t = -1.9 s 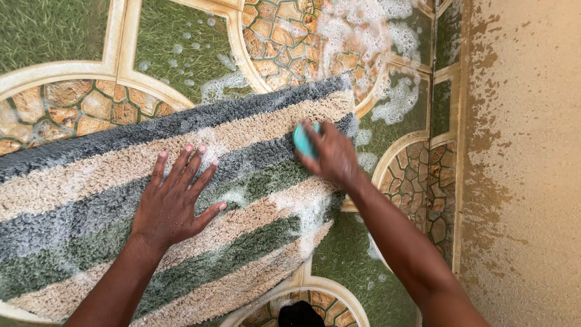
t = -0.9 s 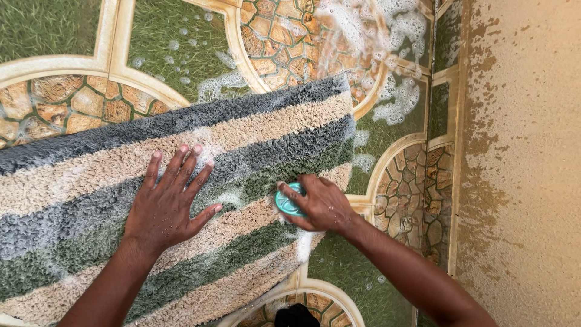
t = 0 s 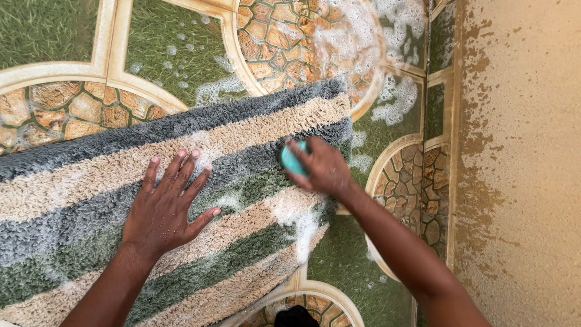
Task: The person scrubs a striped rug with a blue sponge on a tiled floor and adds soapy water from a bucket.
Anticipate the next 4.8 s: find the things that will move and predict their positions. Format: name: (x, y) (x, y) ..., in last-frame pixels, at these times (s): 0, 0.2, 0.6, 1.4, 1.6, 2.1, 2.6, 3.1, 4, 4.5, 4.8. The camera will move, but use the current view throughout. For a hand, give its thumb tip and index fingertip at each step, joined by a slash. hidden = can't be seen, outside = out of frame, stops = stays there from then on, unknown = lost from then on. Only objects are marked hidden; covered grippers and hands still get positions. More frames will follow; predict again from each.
turquoise round scrub brush: (295, 158) (330, 72) (290, 156) (301, 171) (316, 144) (362, 80) (354, 84) (305, 182) (309, 161) (326, 70) (258, 150)
left hand: (213, 212)/(208, 167) (213, 211)/(207, 167) (212, 209)/(206, 166) (213, 210)/(208, 167) (214, 210)/(208, 167) (213, 208)/(208, 166) (215, 209)/(208, 165) (276, 144)/(274, 121) (301, 148)/(292, 111) (311, 203)/(288, 167) (299, 240)/(307, 221)
right hand: (287, 173)/(286, 140) (320, 76)/(340, 54) (281, 171)/(290, 135) (290, 177)/(300, 143) (304, 152)/(314, 120) (352, 75)/(366, 66) (341, 93)/(363, 72) (296, 198)/(303, 163) (303, 171)/(312, 138) (314, 78)/(334, 62) (252, 166)/(260, 131)

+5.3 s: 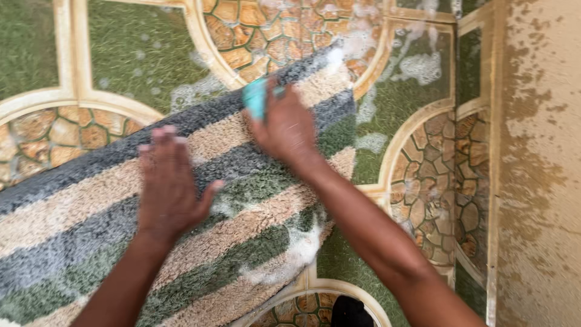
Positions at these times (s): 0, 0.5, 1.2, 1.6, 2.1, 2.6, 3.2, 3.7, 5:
turquoise round scrub brush: (259, 98) (320, 59) (289, 65) (302, 68) (238, 107) (187, 163) (179, 163) (246, 104) (225, 123)
left hand: (221, 181)/(178, 137) (203, 187)/(158, 145) (200, 189)/(153, 150) (198, 195)/(152, 149) (202, 192)/(156, 151) (200, 196)/(155, 154) (195, 199)/(154, 152) (200, 194)/(154, 152) (200, 197)/(155, 157)
right hand: (248, 114)/(276, 77) (305, 64)/(335, 41) (271, 74)/(304, 47) (288, 75)/(316, 46) (233, 123)/(253, 86) (184, 185)/(190, 139) (175, 183)/(180, 134) (237, 115)/(264, 82) (220, 142)/(237, 101)

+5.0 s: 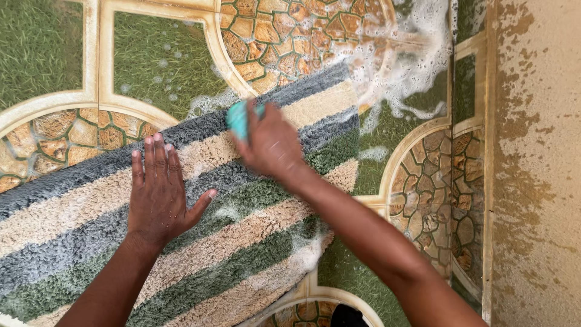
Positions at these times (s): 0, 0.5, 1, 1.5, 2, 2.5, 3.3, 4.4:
turquoise round scrub brush: (241, 119) (321, 60) (342, 58) (269, 96) (207, 138) (285, 83) (241, 111) (284, 109)
right hand: (235, 138)/(254, 99) (305, 67)/(334, 44) (330, 62)/(356, 42) (260, 108)/(280, 79) (210, 146)/(222, 111) (270, 87)/(297, 60) (234, 128)/(253, 90) (278, 119)/(290, 92)

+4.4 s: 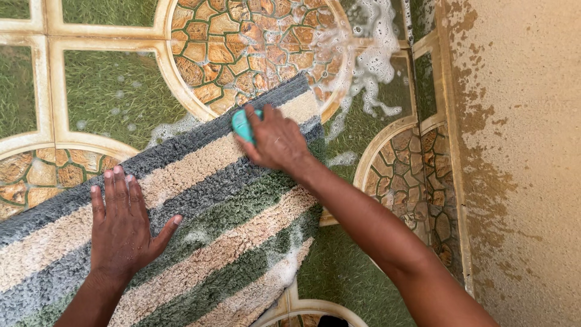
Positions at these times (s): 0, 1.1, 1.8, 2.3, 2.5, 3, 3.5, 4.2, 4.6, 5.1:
turquoise round scrub brush: (244, 124) (293, 92) (302, 91) (306, 93) (312, 89) (250, 107) (179, 165) (193, 177) (303, 96) (250, 147)
right hand: (238, 136)/(249, 107) (276, 98)/(303, 77) (288, 97)/(313, 79) (292, 99)/(318, 76) (294, 97)/(322, 74) (242, 121)/(259, 84) (174, 180)/(180, 139) (190, 196)/(195, 157) (289, 101)/(310, 72) (240, 157)/(258, 126)

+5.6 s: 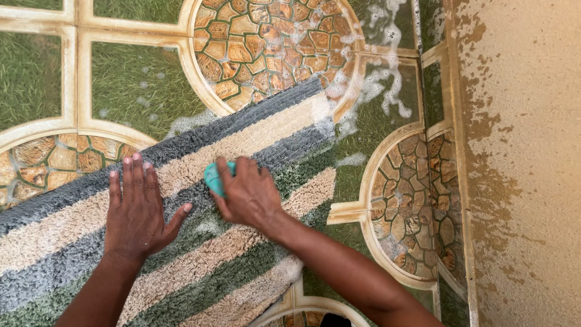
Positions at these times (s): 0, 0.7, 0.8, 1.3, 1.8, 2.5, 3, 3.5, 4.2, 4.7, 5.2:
turquoise round scrub brush: (218, 177) (213, 192) (250, 159) (213, 178) (310, 114) (292, 126) (317, 114) (247, 157) (309, 111) (316, 130) (322, 167)
left hand: (188, 204)/(148, 162) (188, 206)/(148, 161) (182, 207)/(143, 167) (181, 208)/(138, 167) (182, 208)/(138, 170) (185, 204)/(142, 164) (186, 206)/(144, 164) (184, 210)/(144, 167) (283, 152)/(278, 124) (312, 146)/(297, 115) (328, 182)/(289, 142)
right hand: (213, 190)/(218, 156) (205, 207)/(214, 169) (245, 172)/(261, 137) (211, 191)/(227, 150) (295, 121)/(321, 102) (280, 134)/(303, 109) (302, 121)/(325, 96) (241, 173)/(252, 135) (316, 129)/(306, 91) (322, 142)/(316, 114) (323, 173)/(314, 146)

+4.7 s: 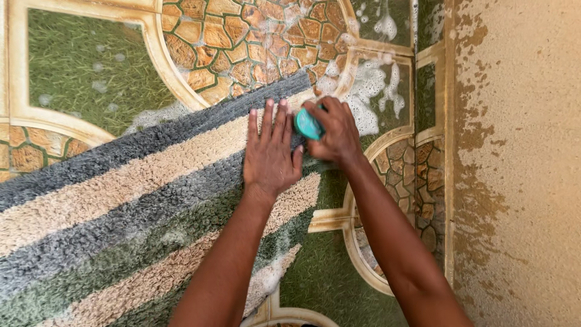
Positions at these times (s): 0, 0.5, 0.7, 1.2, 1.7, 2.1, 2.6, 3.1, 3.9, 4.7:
turquoise round scrub brush: (309, 123) (312, 164) (301, 112) (312, 156) (297, 81) (299, 133) (305, 151) (295, 62) (295, 60) (180, 160)
left hand: (303, 142)/(289, 106) (318, 181)/(279, 136) (324, 188)/(278, 140) (325, 191)/(284, 142) (326, 190)/(282, 142) (322, 192)/(282, 144) (323, 189)/(282, 142) (326, 192)/(285, 141) (326, 192)/(286, 141) (187, 239)/(131, 163)
right hand: (314, 136)/(309, 105) (312, 170)/(305, 141) (307, 129)/(298, 94) (317, 169)/(308, 140) (305, 97)/(297, 64) (310, 149)/(295, 115) (316, 163)/(297, 132) (305, 84)/(299, 43) (300, 82)/(296, 41) (174, 178)/(188, 136)

